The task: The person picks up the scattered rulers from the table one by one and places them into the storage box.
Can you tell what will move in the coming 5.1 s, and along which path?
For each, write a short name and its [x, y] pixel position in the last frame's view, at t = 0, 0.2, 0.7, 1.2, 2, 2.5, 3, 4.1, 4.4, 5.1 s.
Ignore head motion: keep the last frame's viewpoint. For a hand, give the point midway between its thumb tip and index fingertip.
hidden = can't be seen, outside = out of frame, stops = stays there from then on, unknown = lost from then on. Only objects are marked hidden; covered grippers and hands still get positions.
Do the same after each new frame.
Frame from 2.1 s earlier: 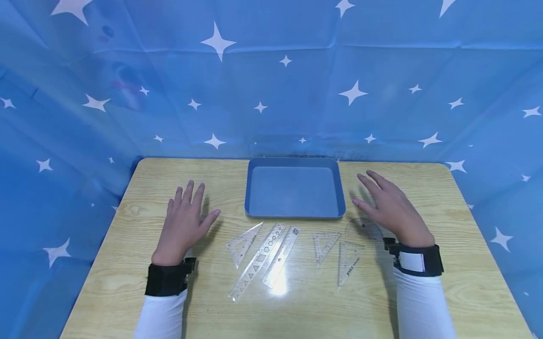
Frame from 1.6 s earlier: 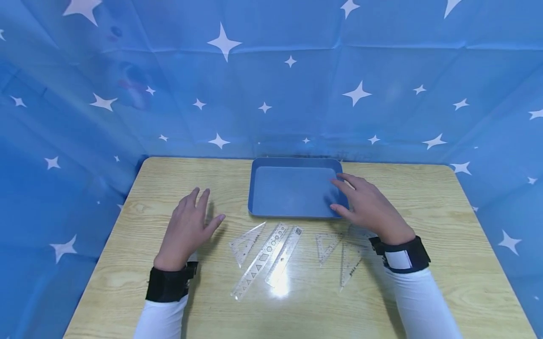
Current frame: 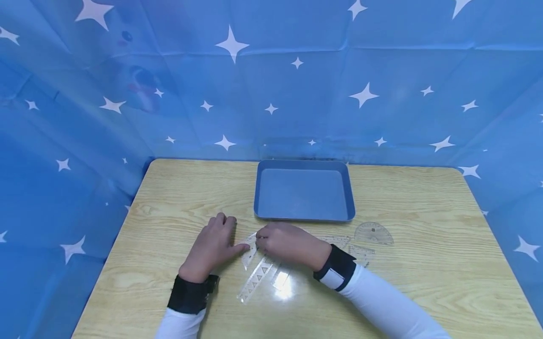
clear triangular set square: [250, 248] [249, 248] [248, 243] [244, 239] stops
right hand: [261, 245] [260, 249] [258, 251] [255, 250] [254, 238] [254, 239] [254, 241] [254, 242] [254, 243] [253, 237]

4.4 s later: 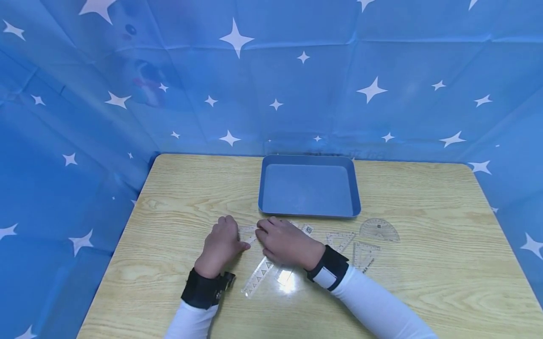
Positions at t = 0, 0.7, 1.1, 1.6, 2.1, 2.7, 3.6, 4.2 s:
clear triangular set square: [249, 234] [248, 233] [248, 230] [248, 227] [260, 217] [275, 200] [287, 188] [288, 179]
left hand: [242, 238] [242, 236] [238, 227] [240, 218] [252, 211] [271, 199] [283, 189] [283, 182]

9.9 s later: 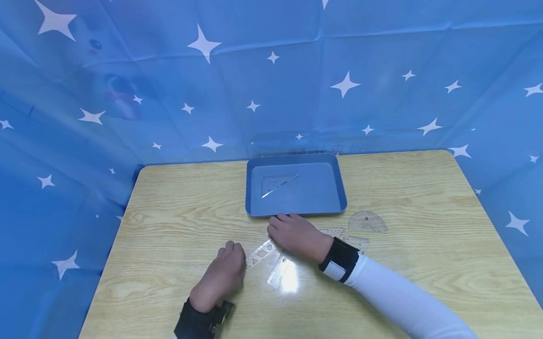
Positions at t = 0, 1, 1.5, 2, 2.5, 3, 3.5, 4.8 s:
long clear stencil ruler with shape cutouts: [260, 253] [258, 251] [258, 250] [260, 246] [273, 238] [279, 224] [287, 209] [292, 203]
left hand: [240, 264] [236, 256] [243, 250] [246, 248] [252, 242] [260, 224] [264, 208] [269, 200]
right hand: [273, 230] [275, 229] [278, 231] [283, 237] [290, 231] [300, 219] [307, 207] [311, 199]

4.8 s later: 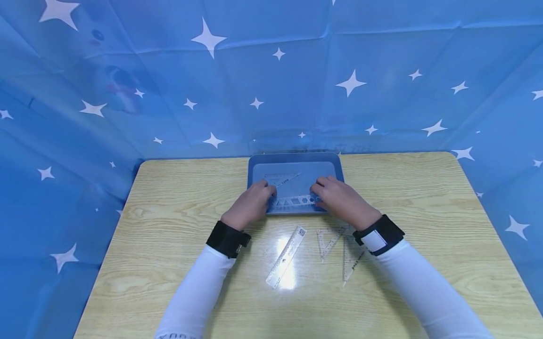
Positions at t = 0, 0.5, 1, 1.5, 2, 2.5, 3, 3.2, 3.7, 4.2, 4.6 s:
left hand: [270, 199] [272, 199] [273, 201] [273, 201] [275, 200] [272, 207] [260, 218] [259, 224] [263, 238] [275, 248] [277, 253]
right hand: [313, 199] [314, 200] [314, 202] [314, 201] [309, 203] [305, 216] [303, 226] [301, 229] [297, 229] stops

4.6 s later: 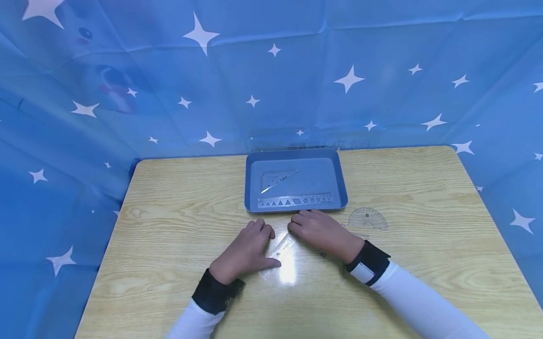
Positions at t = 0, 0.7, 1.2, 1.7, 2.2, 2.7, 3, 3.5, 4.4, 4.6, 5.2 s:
short clear straight ruler: [280, 250] [278, 242] [279, 242] [278, 242] [278, 240] [276, 235] [276, 232] [279, 226] [288, 202] [291, 197] [295, 188]
left hand: [275, 251] [264, 247] [264, 247] [263, 246] [260, 241] [261, 233] [262, 230] [264, 223] [275, 207] [276, 201] [279, 189]
right hand: [294, 228] [296, 224] [296, 224] [293, 225] [294, 226] [290, 225] [289, 223] [294, 218] [303, 201] [305, 195] [308, 188]

